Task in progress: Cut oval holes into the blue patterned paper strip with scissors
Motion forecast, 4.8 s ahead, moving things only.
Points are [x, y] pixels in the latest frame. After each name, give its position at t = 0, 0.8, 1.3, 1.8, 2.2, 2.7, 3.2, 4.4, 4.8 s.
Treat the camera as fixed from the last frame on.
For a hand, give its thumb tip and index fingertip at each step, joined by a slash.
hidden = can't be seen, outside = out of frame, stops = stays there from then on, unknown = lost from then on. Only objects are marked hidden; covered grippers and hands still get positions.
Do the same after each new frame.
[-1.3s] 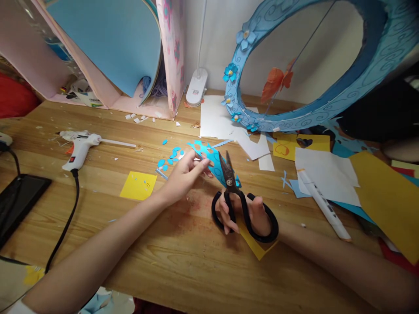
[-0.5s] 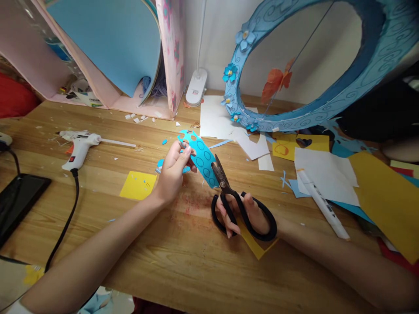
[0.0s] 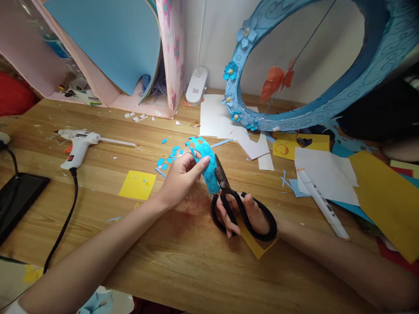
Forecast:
blue patterned paper strip: [206, 163] [207, 166] [212, 165] [208, 168] [207, 170] [205, 168] [203, 160] [218, 161] [213, 160]
left hand: [209, 158]/[200, 168] [208, 156]/[200, 169] [214, 162]/[203, 174] [212, 158]/[204, 168] [213, 159]/[205, 168] [212, 157]/[204, 167] [199, 151]/[194, 151] [215, 166]/[205, 172] [215, 165]/[204, 174]
right hand: [248, 195]/[222, 216] [245, 201]/[225, 216] [252, 201]/[227, 215] [246, 203]/[227, 217] [252, 204]/[226, 218] [245, 202]/[227, 220] [247, 197]/[228, 215] [252, 206]/[226, 218] [249, 202]/[228, 218]

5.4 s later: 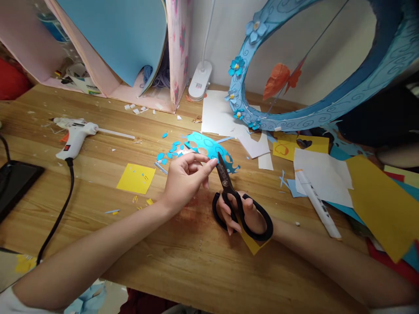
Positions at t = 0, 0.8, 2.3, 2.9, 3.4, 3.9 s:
blue patterned paper strip: [211, 150] [215, 153] [222, 159] [222, 157] [221, 159] [227, 165]
right hand: [246, 200]/[227, 214] [246, 199]/[225, 215] [245, 203]/[225, 215] [243, 201]/[224, 213] [254, 203]/[224, 213] [255, 206]/[225, 215]

